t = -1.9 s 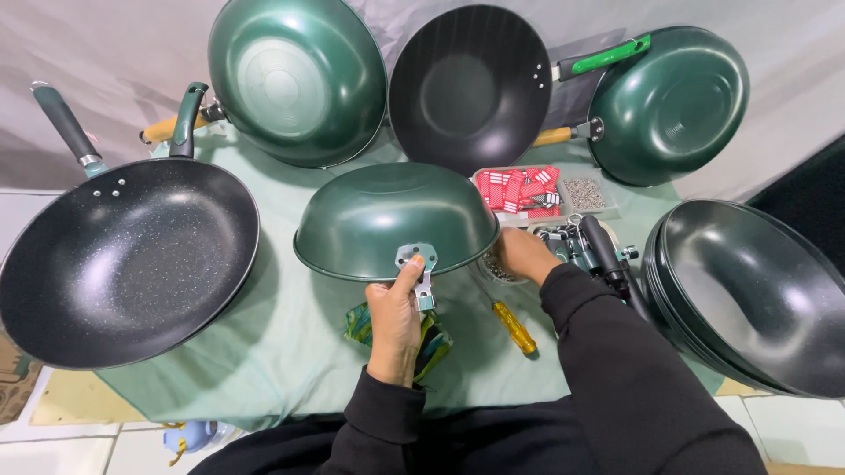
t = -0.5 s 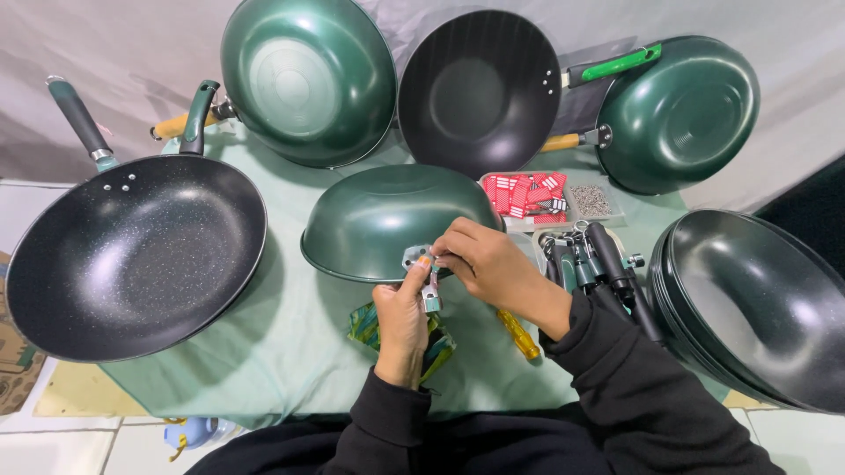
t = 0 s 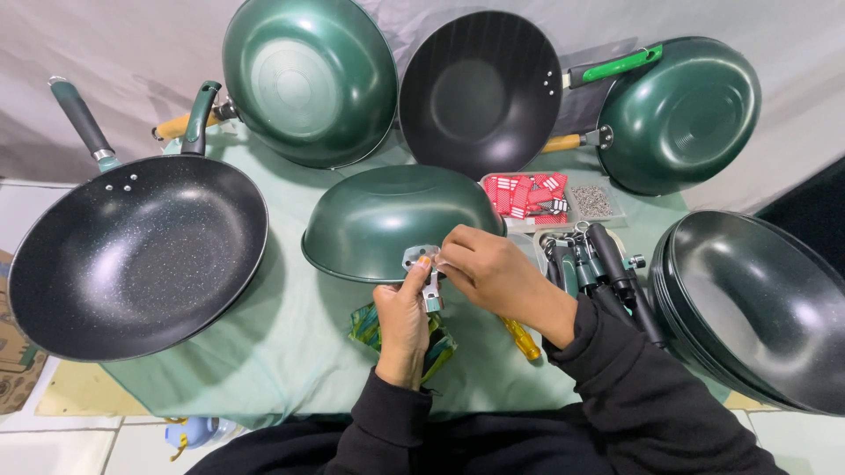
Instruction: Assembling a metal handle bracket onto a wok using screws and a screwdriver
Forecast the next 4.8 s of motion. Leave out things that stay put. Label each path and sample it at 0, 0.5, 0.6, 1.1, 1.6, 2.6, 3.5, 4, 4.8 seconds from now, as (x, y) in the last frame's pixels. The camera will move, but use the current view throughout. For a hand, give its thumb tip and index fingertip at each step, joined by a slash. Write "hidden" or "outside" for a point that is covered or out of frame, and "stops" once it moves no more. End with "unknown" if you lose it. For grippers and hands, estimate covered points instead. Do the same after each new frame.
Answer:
right hand: (440, 261)/(448, 265) (436, 261)/(439, 260) (436, 262)/(443, 263) (441, 259)/(446, 263) (442, 258)/(445, 261) (455, 263)/(454, 264) (436, 277)/(433, 268) (434, 265)/(444, 234) (449, 269)/(457, 245)

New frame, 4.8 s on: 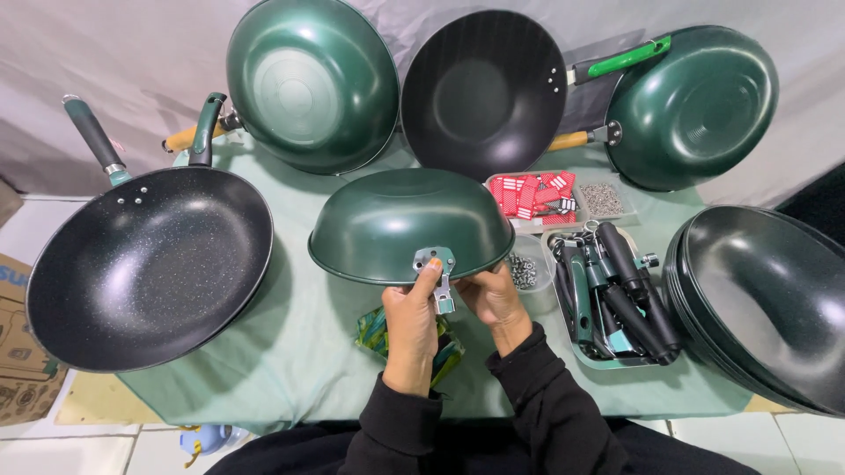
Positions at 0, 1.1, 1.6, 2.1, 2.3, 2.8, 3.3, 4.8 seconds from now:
right hand: (451, 274)/(459, 250) (460, 281)/(470, 254) (590, 202)/(574, 201) (540, 222)/(538, 222) (525, 251)/(523, 253) (524, 252)/(519, 255) (525, 252)/(524, 254) (517, 256)/(523, 261)

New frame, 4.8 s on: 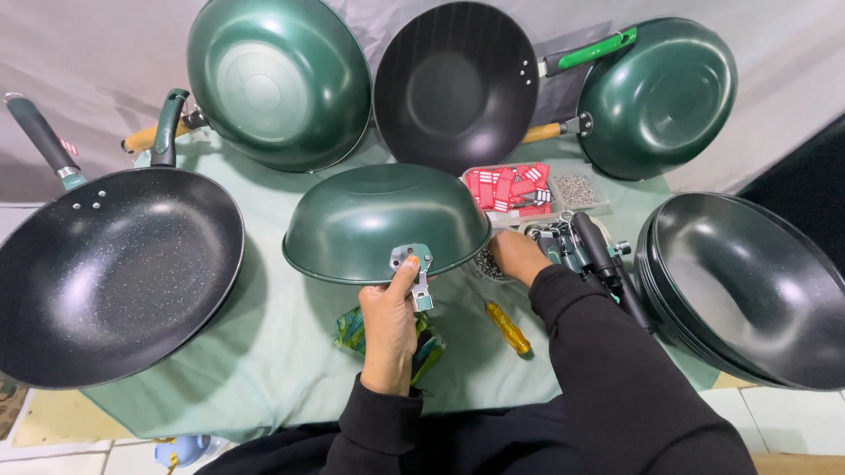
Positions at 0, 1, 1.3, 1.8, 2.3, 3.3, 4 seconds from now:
small metal screw: hidden (439, 236) (420, 257) stops
right hand: (495, 250)/(501, 255) (439, 238)/(436, 236) (422, 258)/(419, 255) (427, 257)/(424, 255) (430, 253)/(426, 254) (430, 256)/(431, 255) (430, 257)/(433, 253)

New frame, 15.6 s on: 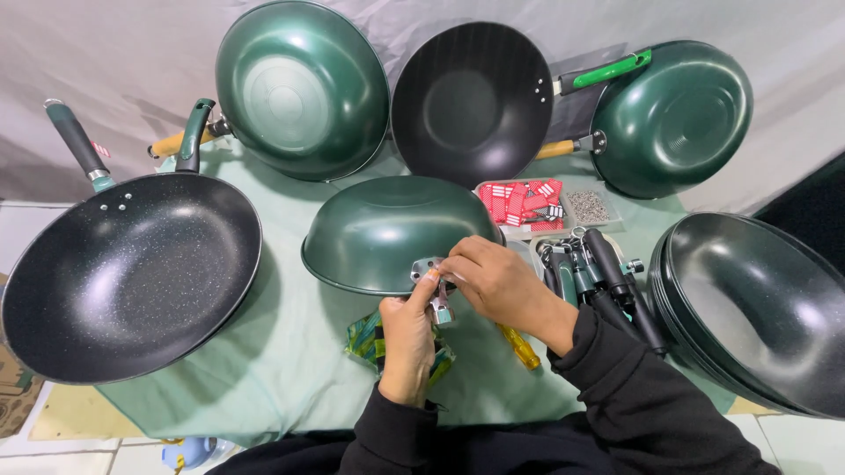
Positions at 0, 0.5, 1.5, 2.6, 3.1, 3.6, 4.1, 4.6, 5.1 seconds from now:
right hand: (443, 271)/(446, 272) (444, 271)/(453, 271) (445, 273)/(457, 270) (510, 269)/(511, 269) (501, 280)/(507, 280) (512, 273)/(516, 267) (420, 331)/(426, 321) (419, 318)/(420, 311) (464, 336)/(462, 331)

